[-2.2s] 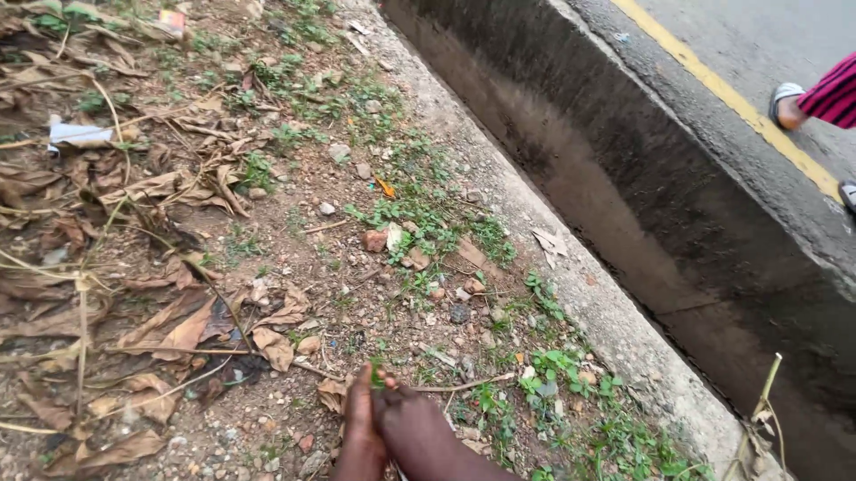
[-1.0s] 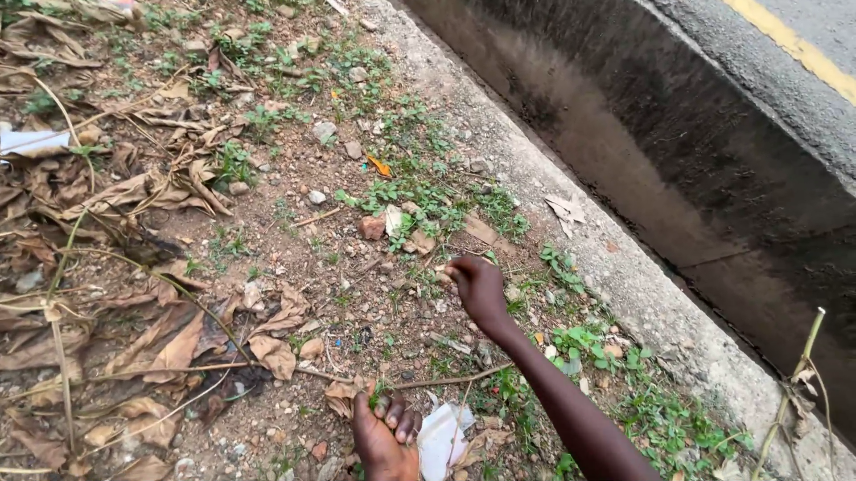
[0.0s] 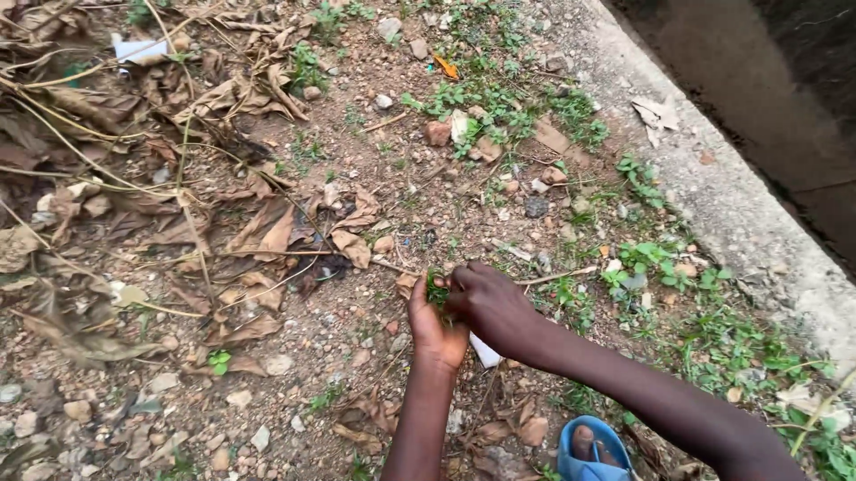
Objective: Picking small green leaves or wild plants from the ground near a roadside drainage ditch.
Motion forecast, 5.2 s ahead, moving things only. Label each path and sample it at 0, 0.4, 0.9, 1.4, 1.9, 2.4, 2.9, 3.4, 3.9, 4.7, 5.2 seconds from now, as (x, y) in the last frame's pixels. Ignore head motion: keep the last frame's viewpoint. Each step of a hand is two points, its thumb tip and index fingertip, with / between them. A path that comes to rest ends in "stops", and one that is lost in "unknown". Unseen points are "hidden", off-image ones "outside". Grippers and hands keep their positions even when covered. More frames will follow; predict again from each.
bunch of small green leaves: (437, 291) (414, 314) (411, 305) (432, 318) (436, 316) (437, 313) (441, 318) (446, 317) (449, 305) (431, 311) (432, 317)
left hand: (422, 278)/(438, 286) (397, 305)/(415, 318) (404, 294)/(419, 319) (419, 295)/(428, 322) (422, 294)/(433, 316) (427, 293)/(434, 318) (430, 294)/(439, 317) (434, 291)/(443, 315) (433, 295)/(452, 302) (416, 286)/(424, 307) (418, 290)/(427, 313)
right hand: (459, 318)/(456, 311) (447, 304)/(422, 274) (505, 184)/(505, 180) (512, 201)/(518, 203) (500, 202)/(496, 201) (510, 200)/(501, 199) (508, 213)/(509, 209) (539, 204)/(540, 198) (467, 324)/(461, 316) (470, 256)/(468, 243) (503, 204)/(505, 203)

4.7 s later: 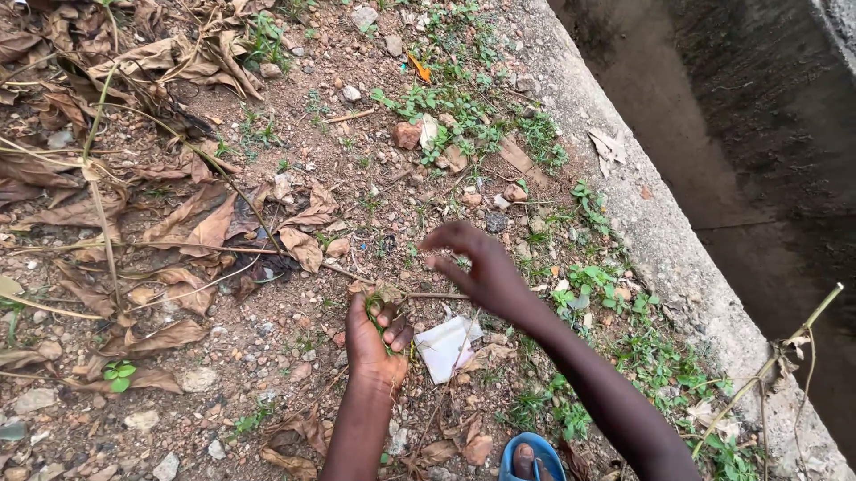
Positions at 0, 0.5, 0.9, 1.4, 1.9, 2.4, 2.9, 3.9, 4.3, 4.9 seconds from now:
bunch of small green leaves: (379, 318) (379, 325) (378, 323) (405, 327) (418, 316) (433, 317) (521, 318) (558, 347) (556, 361) (576, 360)
left hand: (364, 291)/(372, 313) (366, 295)/(374, 320) (366, 297)/(373, 321) (391, 294)/(398, 318) (409, 298)/(423, 315) (417, 288)/(423, 307) (493, 276)/(512, 313) (544, 299)/(551, 322) (549, 313)/(551, 335) (562, 314)/(569, 339)
right hand: (425, 263)/(423, 250) (457, 211)/(460, 210) (468, 214)/(468, 218) (477, 291)/(476, 290) (431, 345)/(432, 329) (456, 336)/(455, 323) (590, 270)/(607, 256) (589, 267)/(586, 261) (570, 278)/(567, 276) (623, 370)/(603, 354)

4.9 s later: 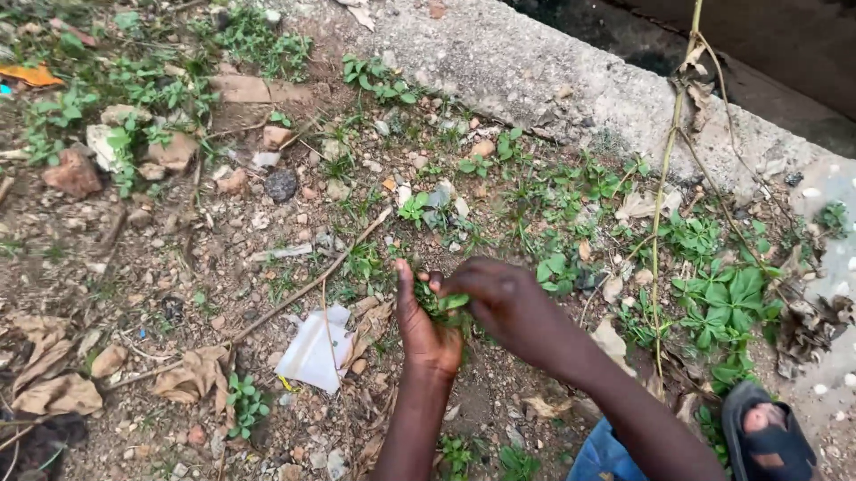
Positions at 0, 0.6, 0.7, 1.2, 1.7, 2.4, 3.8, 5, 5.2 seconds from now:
bunch of small green leaves: (435, 301) (405, 287) (411, 296) (422, 332) (424, 339) (433, 338) outside (296, 358) (295, 360)
left hand: (392, 266)/(419, 281) (373, 289)/(414, 286) (384, 283)/(418, 293) (383, 287)/(396, 322) (386, 299)/(399, 323) (395, 296)/(413, 305) outside (240, 329)/(264, 345) (237, 325)/(263, 346)
right hand: (470, 293)/(441, 292) (450, 350)/(417, 304) (444, 343)/(414, 311) (412, 224)/(417, 193) (411, 217)/(406, 214) (440, 334)/(416, 329) (511, 338)/(488, 297) (381, 253)/(370, 262) (370, 255)/(363, 261)

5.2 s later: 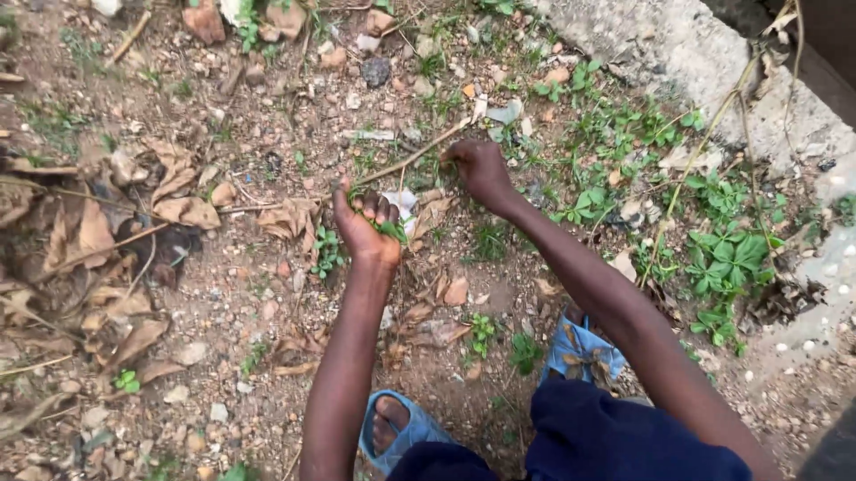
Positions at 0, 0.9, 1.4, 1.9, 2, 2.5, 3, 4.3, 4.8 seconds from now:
bunch of small green leaves: (379, 219) (390, 213) (387, 224) (374, 270) (371, 251) (388, 259) (382, 256) (394, 246) (375, 254)
left hand: (340, 178)/(356, 201) (367, 184)/(392, 194) (369, 209)/(394, 222) (341, 223)/(351, 240) (338, 207)/(352, 207) (358, 212)/(364, 239) (353, 205)/(360, 232) (361, 205)/(388, 221) (340, 208)/(359, 228)
right hand: (450, 153)/(443, 157) (409, 233)/(385, 220) (416, 271)/(390, 252) (454, 198)/(447, 144) (456, 190)/(443, 140) (457, 180)/(444, 170) (484, 190)/(469, 183) (407, 252)/(397, 237) (402, 256)/(380, 229)

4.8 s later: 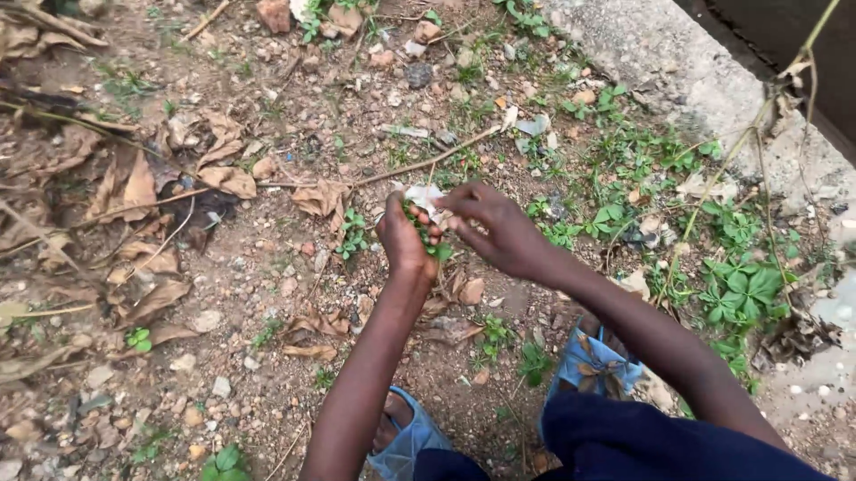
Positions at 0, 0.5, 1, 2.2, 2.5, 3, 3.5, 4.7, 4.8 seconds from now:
bunch of small green leaves: (425, 235) (425, 248) (415, 260) (424, 259) (403, 276) (396, 277) (409, 276) (379, 279) (385, 277)
left hand: (398, 192)/(413, 210) (391, 211)/(408, 230) (374, 213)/(395, 233) (394, 202)/(401, 223) (375, 221)/(384, 244) (375, 228)/(386, 248) (386, 218)/(391, 245) (344, 232)/(355, 252) (347, 229)/(360, 242)
right hand: (456, 230)/(437, 205) (484, 172)/(483, 147) (469, 158)/(472, 154) (448, 234)/(424, 215) (501, 83)/(487, 72) (462, 108)/(457, 112) (453, 102)/(436, 115) (415, 107)/(405, 92) (405, 108)/(389, 97)

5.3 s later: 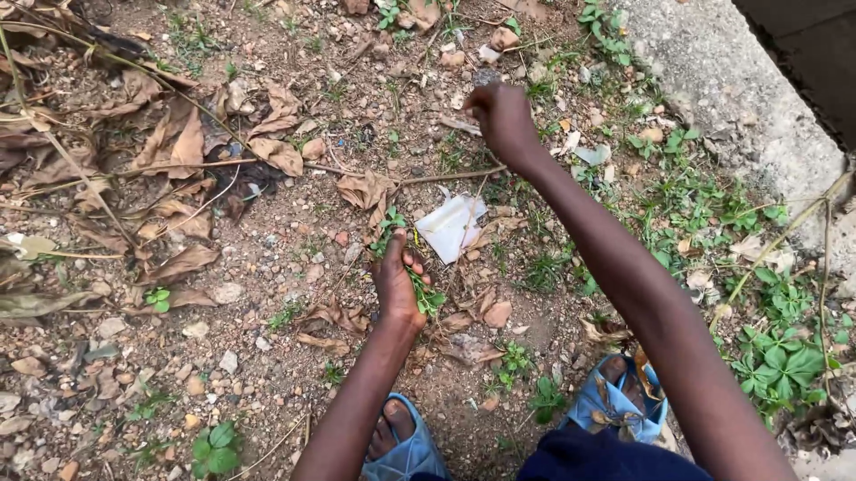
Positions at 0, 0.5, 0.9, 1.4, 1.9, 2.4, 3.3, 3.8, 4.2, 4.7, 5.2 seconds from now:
bunch of small green leaves: (423, 294) (424, 293) (421, 292) (423, 291) (425, 274) (422, 283) (421, 304) (424, 304) (429, 297) (443, 285) (438, 279)
left hand: (401, 231)/(406, 245) (401, 230)/(408, 245) (400, 231)/(407, 248) (402, 230)/(408, 247) (397, 220)/(408, 239) (400, 231)/(412, 247) (388, 244)/(395, 272) (394, 237)/(401, 267) (400, 239)/(407, 266) (427, 249)/(449, 256) (425, 261)/(447, 273)
right hand: (476, 109)/(465, 110) (462, 138)/(453, 135) (465, 127)/(456, 135) (445, 159)/(441, 163) (417, 231)/(410, 232) (436, 280)/(429, 272) (534, 90)/(528, 99) (535, 121)/(529, 132) (456, 276)/(446, 278) (460, 298)/(442, 280) (466, 316)/(448, 294)

